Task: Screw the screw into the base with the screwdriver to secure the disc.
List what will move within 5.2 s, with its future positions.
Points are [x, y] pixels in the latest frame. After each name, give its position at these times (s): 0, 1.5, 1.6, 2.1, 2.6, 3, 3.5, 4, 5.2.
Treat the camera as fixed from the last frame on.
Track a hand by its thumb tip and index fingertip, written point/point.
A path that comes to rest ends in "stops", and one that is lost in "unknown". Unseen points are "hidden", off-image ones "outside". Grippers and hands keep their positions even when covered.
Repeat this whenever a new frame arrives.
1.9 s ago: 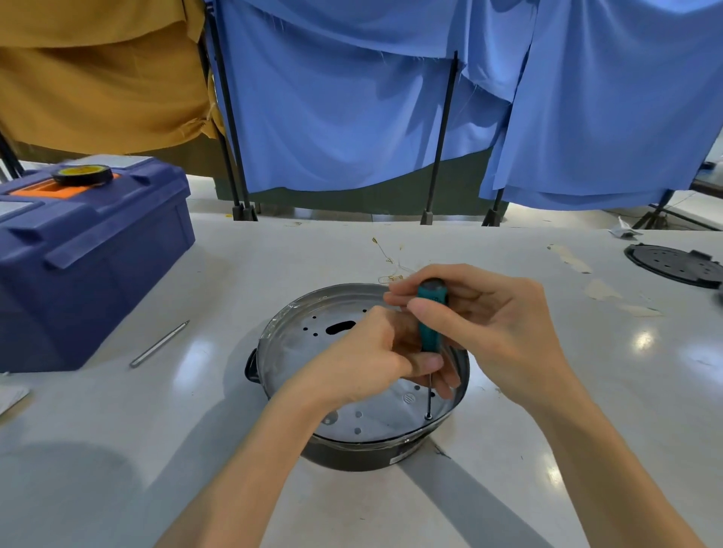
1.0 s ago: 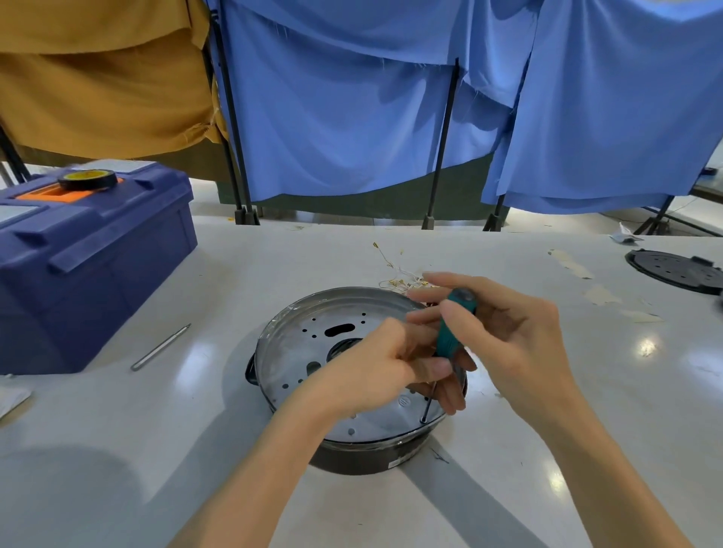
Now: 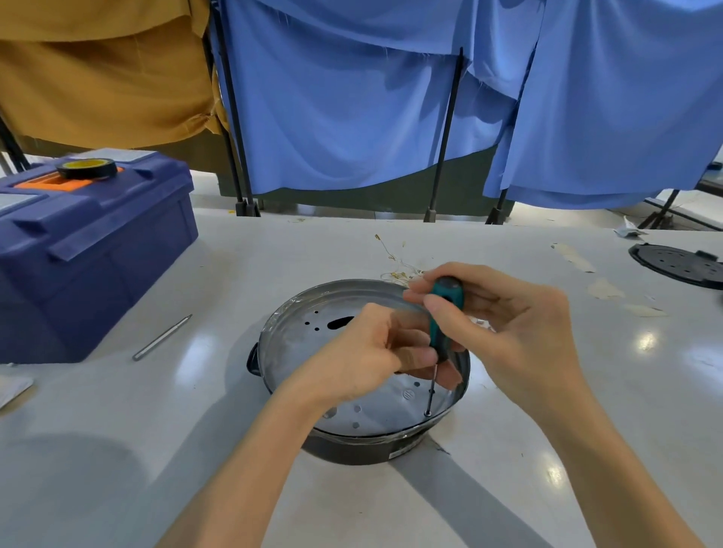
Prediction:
teal-handled screwdriver: [441, 334] [447, 333] [445, 334] [445, 333] [456, 337] [448, 331] [462, 335] [458, 329] [441, 333]
left hand: [434, 357]/[454, 350] [450, 354]/[460, 340] [442, 354]/[464, 346] [436, 352]/[461, 348] [450, 357]/[475, 347] [429, 352]/[458, 344] [426, 415]/[459, 373] [412, 414]/[446, 390] [437, 388]/[429, 388]
right hand: [427, 304]/[427, 280] [418, 285]/[434, 286] [415, 286]/[423, 286] [434, 298]/[422, 278] [442, 297]/[424, 275] [451, 288]/[432, 261] [448, 288]/[457, 288] [469, 272]/[444, 285] [417, 291]/[430, 289]

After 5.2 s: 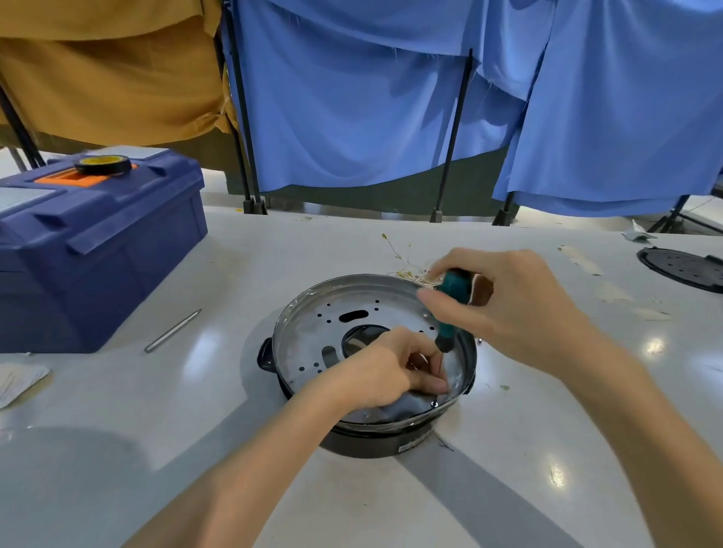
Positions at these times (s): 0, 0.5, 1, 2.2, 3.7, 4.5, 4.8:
teal-handled screwdriver: [447, 329] [460, 333] [460, 332] [459, 338] [462, 343] [453, 341] [453, 343]
left hand: [442, 384]/[434, 384] [441, 388]/[435, 382] [458, 379]/[456, 365] [480, 358]/[483, 344] [465, 365]/[467, 345] [464, 359]/[480, 348] [459, 358]/[475, 348]
right hand: [425, 287]/[437, 286] [430, 283]/[498, 313] [441, 279]/[500, 307] [428, 296]/[488, 319] [438, 286]/[485, 320] [440, 286]/[484, 320] [424, 302]/[461, 322]

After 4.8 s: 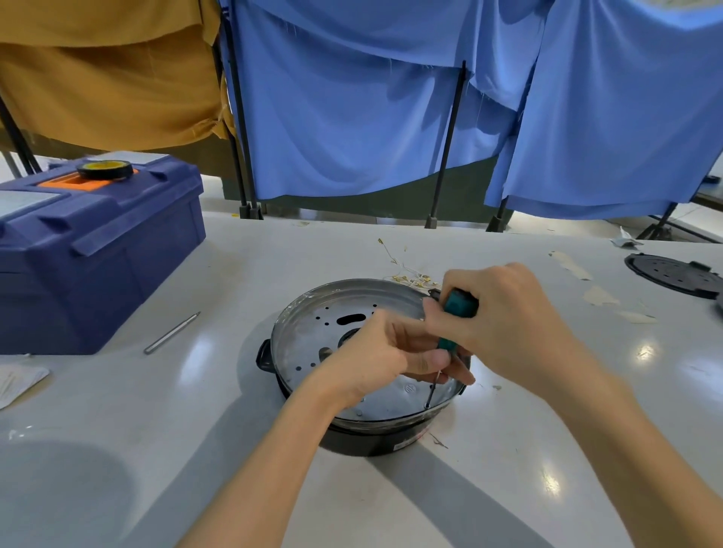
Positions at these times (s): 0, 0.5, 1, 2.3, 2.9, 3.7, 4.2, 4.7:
teal-handled screwdriver: [447, 342] [454, 337] [460, 345] [444, 339] [454, 341] [474, 350] [568, 361] [507, 407]
left hand: [452, 357]/[468, 347] [447, 349]/[467, 348] [466, 354]/[483, 349] [452, 360]/[464, 342] [462, 361]/[475, 344] [460, 363]/[476, 352] [439, 437]/[430, 412] [419, 405]/[401, 419]
right hand: [420, 303]/[454, 322] [416, 290]/[453, 306] [436, 276]/[490, 319] [431, 291]/[462, 314] [442, 291]/[479, 316] [456, 293]/[502, 326] [531, 318]/[534, 333] [456, 364]/[460, 376]

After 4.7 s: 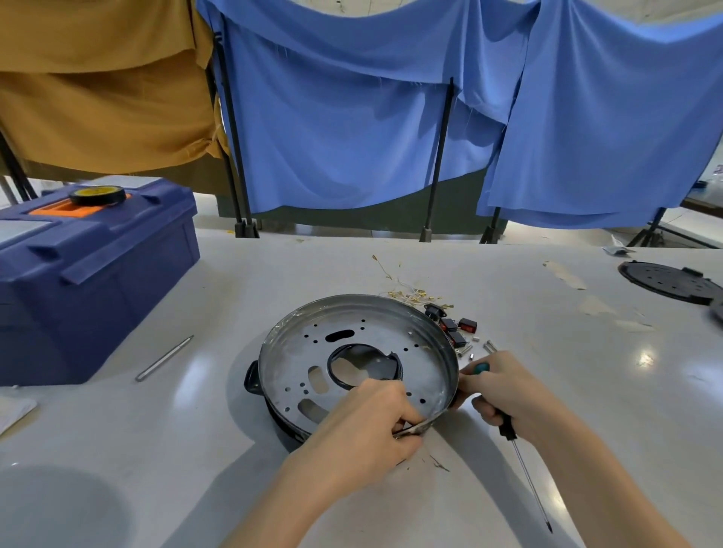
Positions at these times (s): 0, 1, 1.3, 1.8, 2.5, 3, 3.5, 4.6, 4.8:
teal-handled screwdriver: [506, 425] [511, 402] [496, 401] [493, 405] [485, 407] [484, 410] [524, 392] [512, 364] [524, 349]
round black base with perforated metal disc: [358, 375] [345, 396] [340, 400] [339, 400] [339, 400] [335, 399] [329, 401] stops
left hand: [417, 428]/[398, 443] [287, 326]/[300, 316] [305, 319]/[298, 301] [282, 343]/[241, 353] [274, 345]/[247, 360] [268, 337]/[244, 354] [287, 315]/[254, 323] [404, 398]/[409, 365] [408, 375]/[414, 350]
right hand: [453, 382]/[457, 394] [436, 331]/[437, 363] [441, 356]/[447, 377] [431, 348]/[428, 370] [427, 346]/[435, 373] [426, 342]/[429, 374] [468, 336]/[471, 347] [469, 334]/[473, 339] [471, 304]/[474, 315]

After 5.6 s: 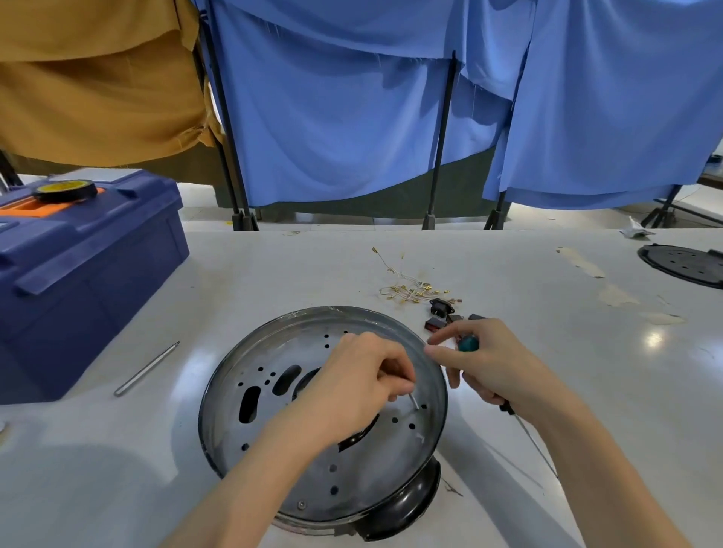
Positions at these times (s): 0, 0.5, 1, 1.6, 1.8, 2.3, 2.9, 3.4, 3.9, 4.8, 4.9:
teal-handled screwdriver: [506, 404] [491, 410] [492, 414] [496, 415] [501, 425] [498, 442] [461, 445] [456, 402] [439, 404] [525, 399] [523, 398]
round black base with perforated metal disc: [323, 420] [323, 420] [323, 421] [324, 421] [325, 422] [319, 412] [296, 384] [328, 352] [311, 355] [325, 348] [325, 348]
left hand: [408, 385]/[415, 387] [425, 384]/[433, 388] [421, 397]/[435, 395] [423, 398]/[420, 417] [451, 400]/[425, 419] [422, 426]/[419, 410] [393, 367]/[389, 384] [369, 320]/[377, 303] [325, 272]/[333, 279] [345, 268]/[349, 276] [345, 270]/[349, 275]
right hand: [424, 341]/[428, 343] [427, 344]/[422, 343] [428, 345]/[421, 348] [429, 333]/[422, 353] [434, 354]/[431, 380] [430, 381]/[432, 406] [408, 374]/[389, 371] [408, 325]/[399, 310] [381, 329]/[379, 274] [504, 359]/[493, 356] [507, 361]/[497, 358]

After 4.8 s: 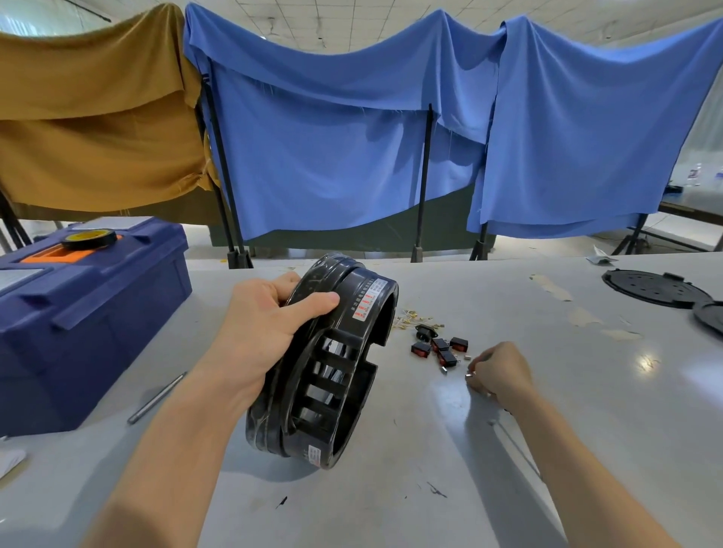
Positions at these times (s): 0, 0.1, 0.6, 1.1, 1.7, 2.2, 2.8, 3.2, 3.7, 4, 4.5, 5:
teal-handled screwdriver: [503, 412] [501, 412] [467, 376] [451, 376] [435, 374] [408, 384] [384, 388] [400, 393] [405, 410] [406, 437] [430, 461] [428, 469]
round black base with perforated metal disc: [322, 362] [322, 362] [319, 360] [319, 363] [321, 362] [323, 361] [322, 362] [328, 360] [327, 355] [301, 364] [303, 376] [307, 388]
small metal nut: [469, 374] [468, 375] [394, 320] [383, 312] hidden hidden hidden hidden hidden hidden hidden hidden
left hand: [337, 297]/[340, 303] [337, 299]/[340, 303] [329, 296]/[330, 303] [333, 300]/[336, 306] [334, 298]/[338, 302] [337, 297]/[341, 298] [334, 297]/[338, 299] [342, 296]/[345, 300] [349, 293]/[347, 309] [361, 326]/[343, 350] [383, 386]/[356, 395] [384, 422]/[375, 419]
right hand: [482, 377]/[472, 374] [485, 378]/[477, 376] [397, 321]/[403, 334] [388, 314]/[390, 321] [382, 313]/[384, 321] [374, 314]/[376, 316] [363, 318]/[361, 311] [389, 311]/[389, 309] [377, 336]/[375, 321] [375, 373]/[370, 356] [396, 415]/[383, 403] [392, 428]/[398, 416]

